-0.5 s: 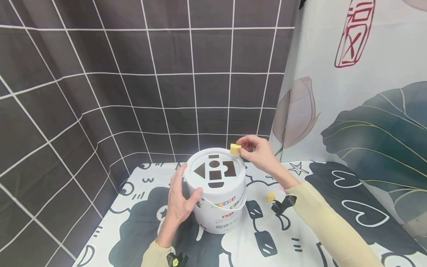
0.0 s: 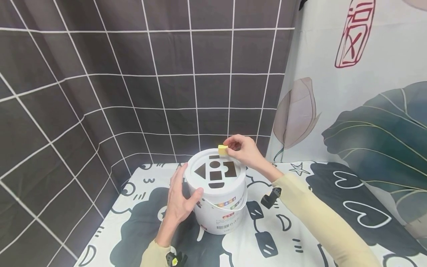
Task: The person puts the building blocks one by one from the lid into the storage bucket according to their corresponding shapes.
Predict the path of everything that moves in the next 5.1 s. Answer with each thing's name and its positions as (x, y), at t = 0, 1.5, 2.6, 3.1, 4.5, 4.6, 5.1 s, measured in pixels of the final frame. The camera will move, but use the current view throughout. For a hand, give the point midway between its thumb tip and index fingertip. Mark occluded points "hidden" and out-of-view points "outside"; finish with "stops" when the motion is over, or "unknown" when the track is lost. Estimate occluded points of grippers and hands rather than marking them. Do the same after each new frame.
right hand: (229, 148) (225, 149) (285, 171) (289, 179) (293, 186) stops

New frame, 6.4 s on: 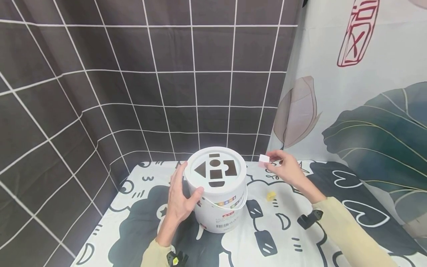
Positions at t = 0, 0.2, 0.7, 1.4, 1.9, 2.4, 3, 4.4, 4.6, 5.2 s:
pink cube block: (264, 160) (261, 158) (248, 153) (226, 158) (217, 165) (215, 168) (215, 171) hidden hidden hidden
right hand: (270, 161) (267, 158) (253, 153) (232, 157) (223, 165) (221, 167) (221, 169) (276, 174) (279, 178) (280, 189)

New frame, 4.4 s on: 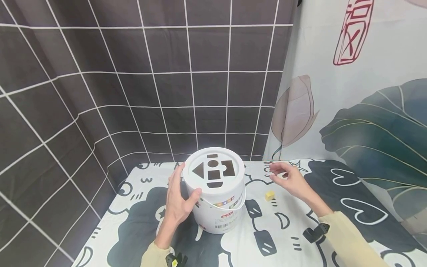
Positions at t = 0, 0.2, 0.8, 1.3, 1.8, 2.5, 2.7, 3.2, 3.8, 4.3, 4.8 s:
small yellow block: (270, 196) (270, 196) (270, 196) (270, 196) (270, 196) (270, 196) (270, 196) (271, 195) (271, 195) (270, 180) (251, 155)
right hand: (274, 173) (277, 178) (278, 188) (279, 192) (278, 195) (276, 196) (276, 196) (276, 196) (276, 196) (276, 179) (257, 153)

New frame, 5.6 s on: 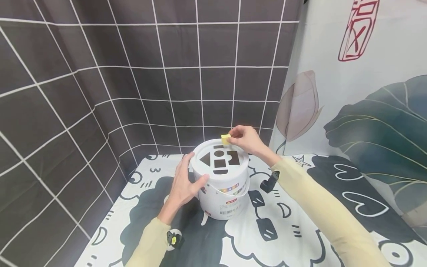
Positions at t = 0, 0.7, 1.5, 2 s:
small yellow block: (226, 139) (219, 141) (219, 143) hidden
right hand: (232, 138) (225, 139) (224, 141) unknown

